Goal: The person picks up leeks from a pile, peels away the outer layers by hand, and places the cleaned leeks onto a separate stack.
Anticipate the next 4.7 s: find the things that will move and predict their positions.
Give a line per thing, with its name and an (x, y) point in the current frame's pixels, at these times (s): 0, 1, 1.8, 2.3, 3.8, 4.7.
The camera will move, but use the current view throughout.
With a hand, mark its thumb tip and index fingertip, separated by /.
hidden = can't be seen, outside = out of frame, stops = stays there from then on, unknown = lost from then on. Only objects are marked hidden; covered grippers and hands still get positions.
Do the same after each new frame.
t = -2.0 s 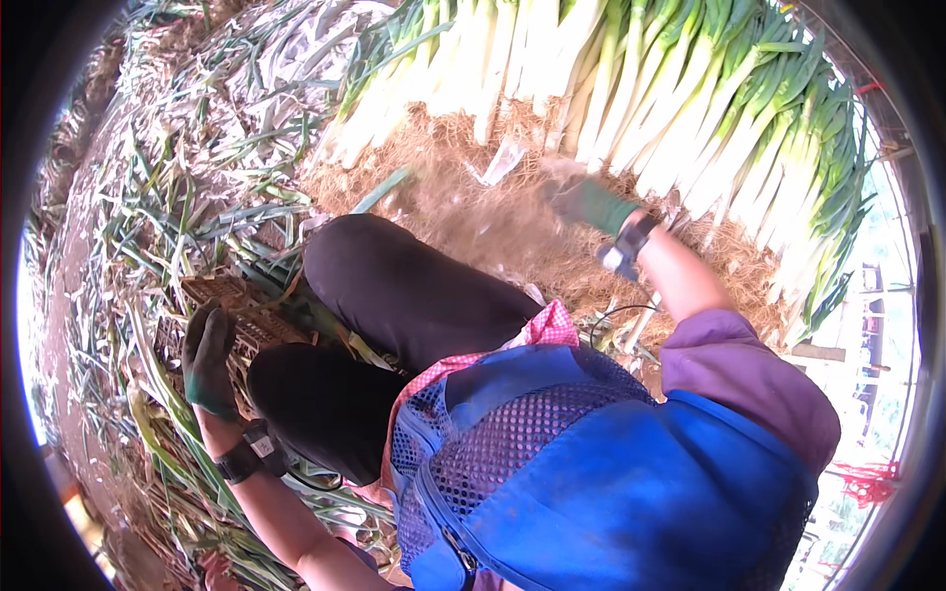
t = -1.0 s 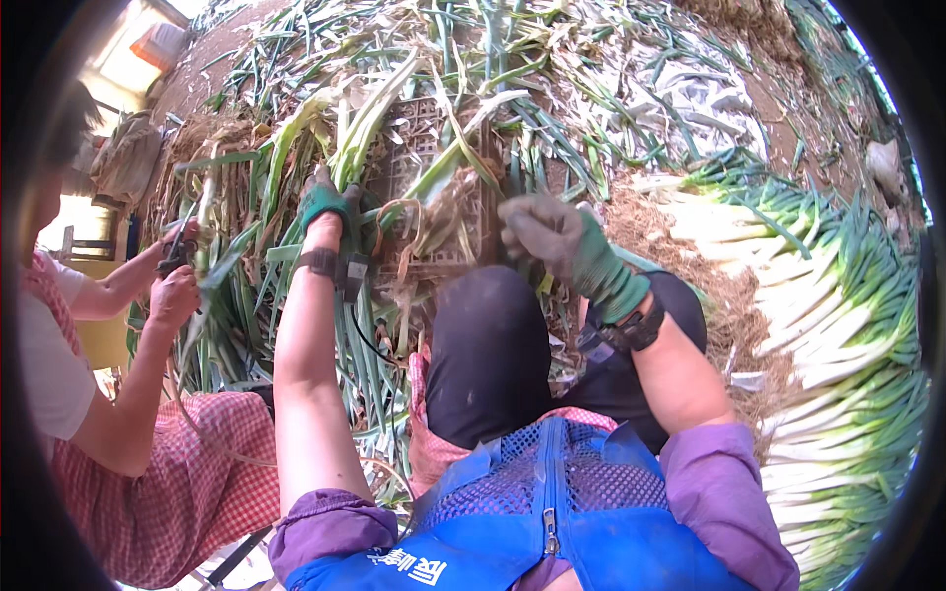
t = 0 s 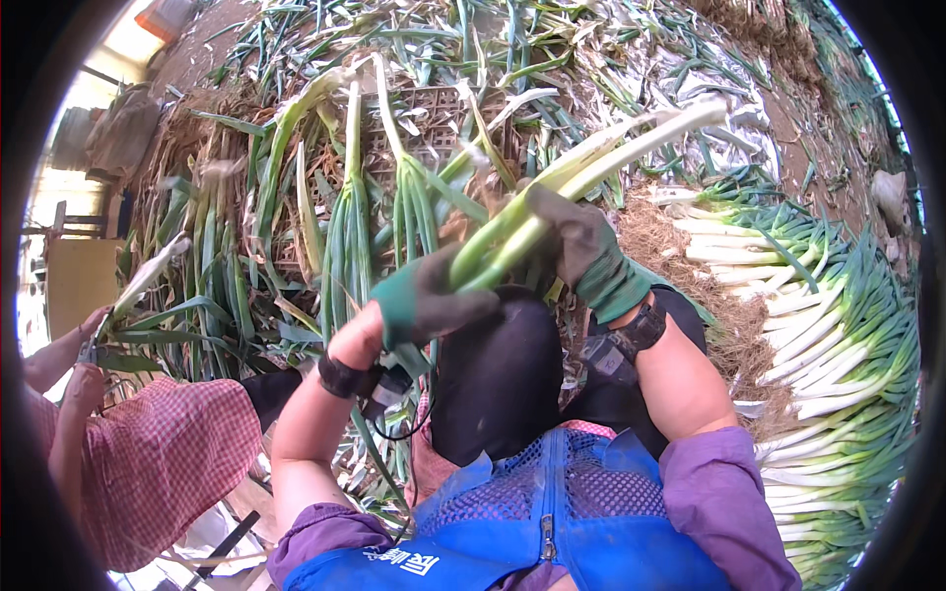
bunch of leeks: (544, 204) (594, 216) (535, 223) (529, 223) (537, 236) (588, 186)
left hand: (478, 296)/(482, 256) (422, 184)/(410, 163) (359, 191)/(347, 178) (338, 207)/(328, 194) (483, 245)/(499, 212) (627, 226)/(615, 162)
right hand: (534, 195)/(511, 198) (598, 195)/(597, 183) (564, 182)/(536, 176) (547, 189)/(519, 181) (544, 219)/(531, 180) (523, 244)/(500, 209)

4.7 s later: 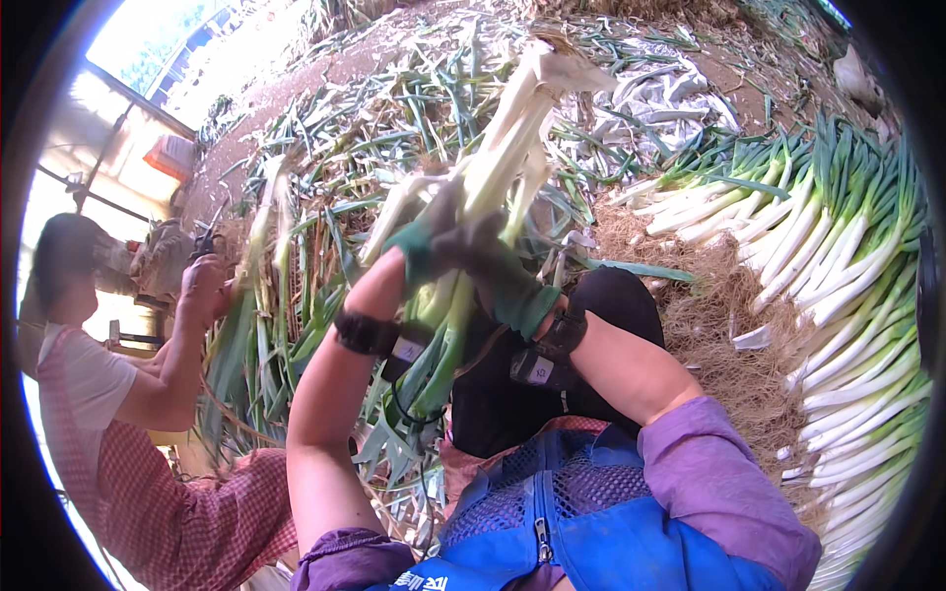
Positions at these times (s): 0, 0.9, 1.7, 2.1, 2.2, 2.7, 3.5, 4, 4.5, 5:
bunch of leeks: (476, 199) (367, 260) (407, 335) (423, 346) (428, 341) (387, 318) (426, 333) (438, 263) (541, 171) (689, 83)
leek outer leaves: hidden (485, 207) (587, 67) hidden hidden hidden hidden hidden hidden hidden
left hand: (500, 212)/(492, 176) (395, 347)/(404, 281) (392, 417)/(394, 385) (422, 401)/(409, 368) (425, 399)/(412, 369) (405, 365)/(389, 328) (427, 315)/(395, 278) (430, 324)/(398, 277) (453, 340)/(419, 295) (423, 291)/(411, 270)
right hand: (434, 250)/(426, 237) (471, 113)/(488, 75) outside (443, 263)/(426, 232) (446, 257)/(436, 231) (471, 226)/(473, 195) (340, 286)/(337, 273) (403, 331)/(335, 340) (621, 90)/(565, 83) (808, 73)/(777, 36)

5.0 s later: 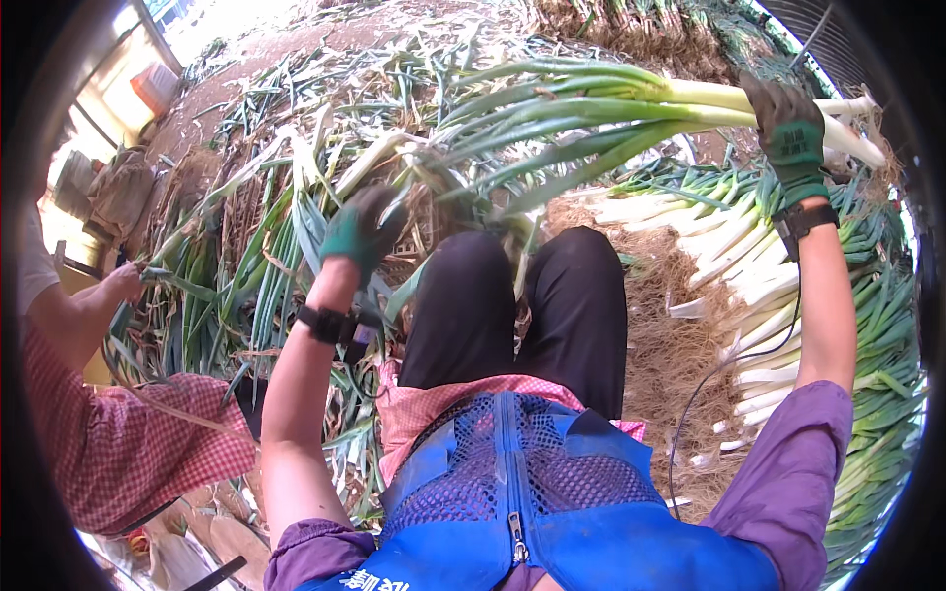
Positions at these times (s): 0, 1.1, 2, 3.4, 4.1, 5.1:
bunch of leeks: (662, 106) (629, 114) (831, 421) hidden hidden hidden
left hand: (403, 211)/(394, 192) (515, 156)/(526, 135) (353, 206)/(345, 206) (347, 276)/(341, 265) (407, 506)/(409, 500) (365, 485)/(374, 475)
right hand: (764, 94)/(744, 65) (721, 68)/(692, 41) unknown

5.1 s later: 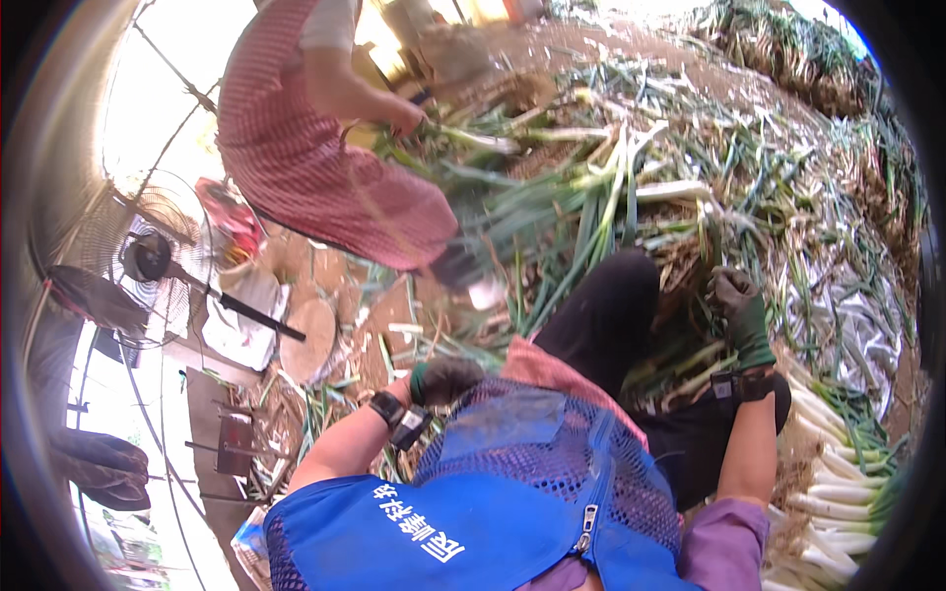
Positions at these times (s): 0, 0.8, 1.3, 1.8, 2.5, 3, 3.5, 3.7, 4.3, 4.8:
bunch of leeks: (616, 185) (616, 185) (616, 185) (616, 185) (616, 185) (616, 185) (616, 185) (616, 185) (624, 174) (668, 209)
left hand: (467, 373)/(480, 376) (452, 361)/(469, 368) (459, 380)/(476, 372) (454, 365)/(475, 362) (474, 391)/(487, 386) (489, 386)/(491, 389) (547, 281)/(550, 282) (586, 241)/(585, 239) (624, 205)/(610, 192) (651, 250)/(655, 231)
right hand: (720, 272)/(714, 271) (667, 301)/(668, 305) (674, 309)/(673, 307) (685, 320)/(682, 318) (684, 327)/(685, 328) (687, 348)/(689, 351) (645, 335)/(641, 341) (652, 324)/(655, 328) (705, 256)/(703, 253) (698, 259)/(699, 248)

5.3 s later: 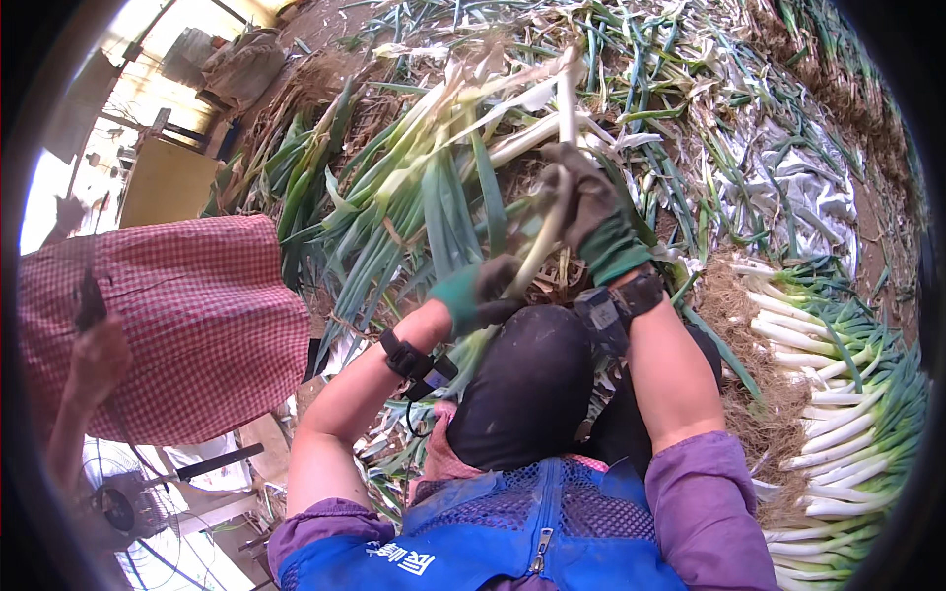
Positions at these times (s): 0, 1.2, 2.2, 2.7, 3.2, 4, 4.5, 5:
bunch of leeks: (550, 229) (622, 263) (621, 220) (698, 233) (674, 249) (672, 257) (652, 237) (661, 218)
left hand: (522, 307)/(523, 271) (423, 155)/(412, 141) (576, 225)/(568, 204) (482, 259)/(476, 227) (459, 140)/(447, 119) (459, 134)/(453, 123) (590, 149)/(585, 149) (657, 180)/(654, 175)
right hand: (572, 149)/(553, 156) (748, 186)/(735, 181) (694, 158)/(681, 158) (807, 191)/(788, 181) (764, 199)/(755, 183) (763, 211)/(748, 195) (713, 210)/(691, 172) (749, 178)/(723, 163)

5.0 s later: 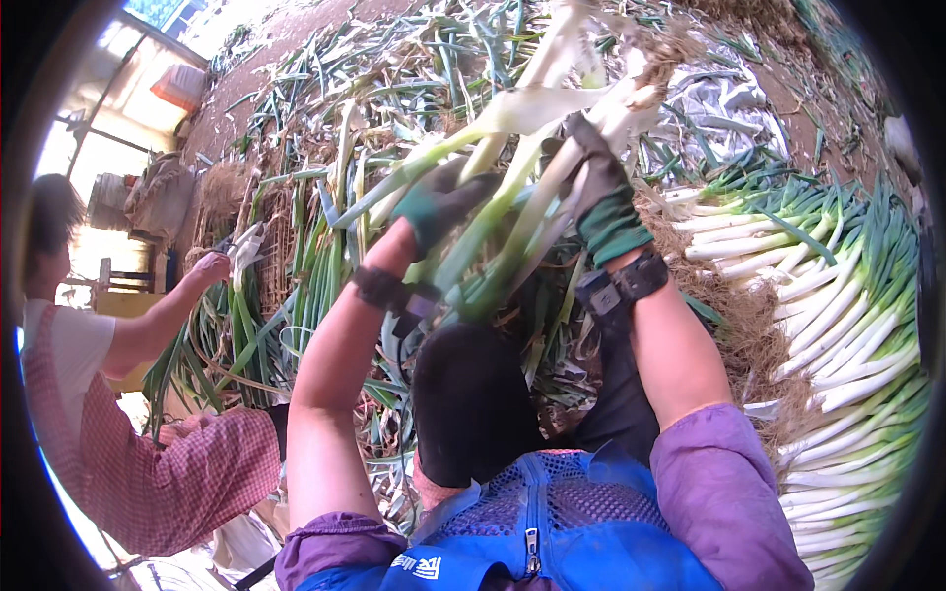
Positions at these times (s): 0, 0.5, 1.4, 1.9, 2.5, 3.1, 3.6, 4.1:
bunch of leeks: (520, 207) (535, 183) (429, 213) (437, 236) (367, 283) (419, 289) (423, 276) (430, 297)
leek outer leaves: hidden hidden hidden (508, 286) (760, 133) hidden hidden hidden
leek outer leaves: hidden hidden hidden hidden hidden (530, 257) (582, 239) (543, 290)
left hand: (498, 175)/(501, 169) (553, 233)/(510, 173) (445, 231)/(452, 202) (452, 250)/(451, 206) (393, 308)/(387, 281) (447, 327)/(441, 296) (444, 308)/(428, 280) (452, 310)/(433, 284)
right hand: (590, 124)/(565, 121) (557, 128)/(541, 116) (642, 72)/(624, 52) (458, 249)/(469, 228) (746, 38)/(741, 40) (491, 225)/(492, 208) (522, 193)/(530, 152) (461, 203)/(478, 183)

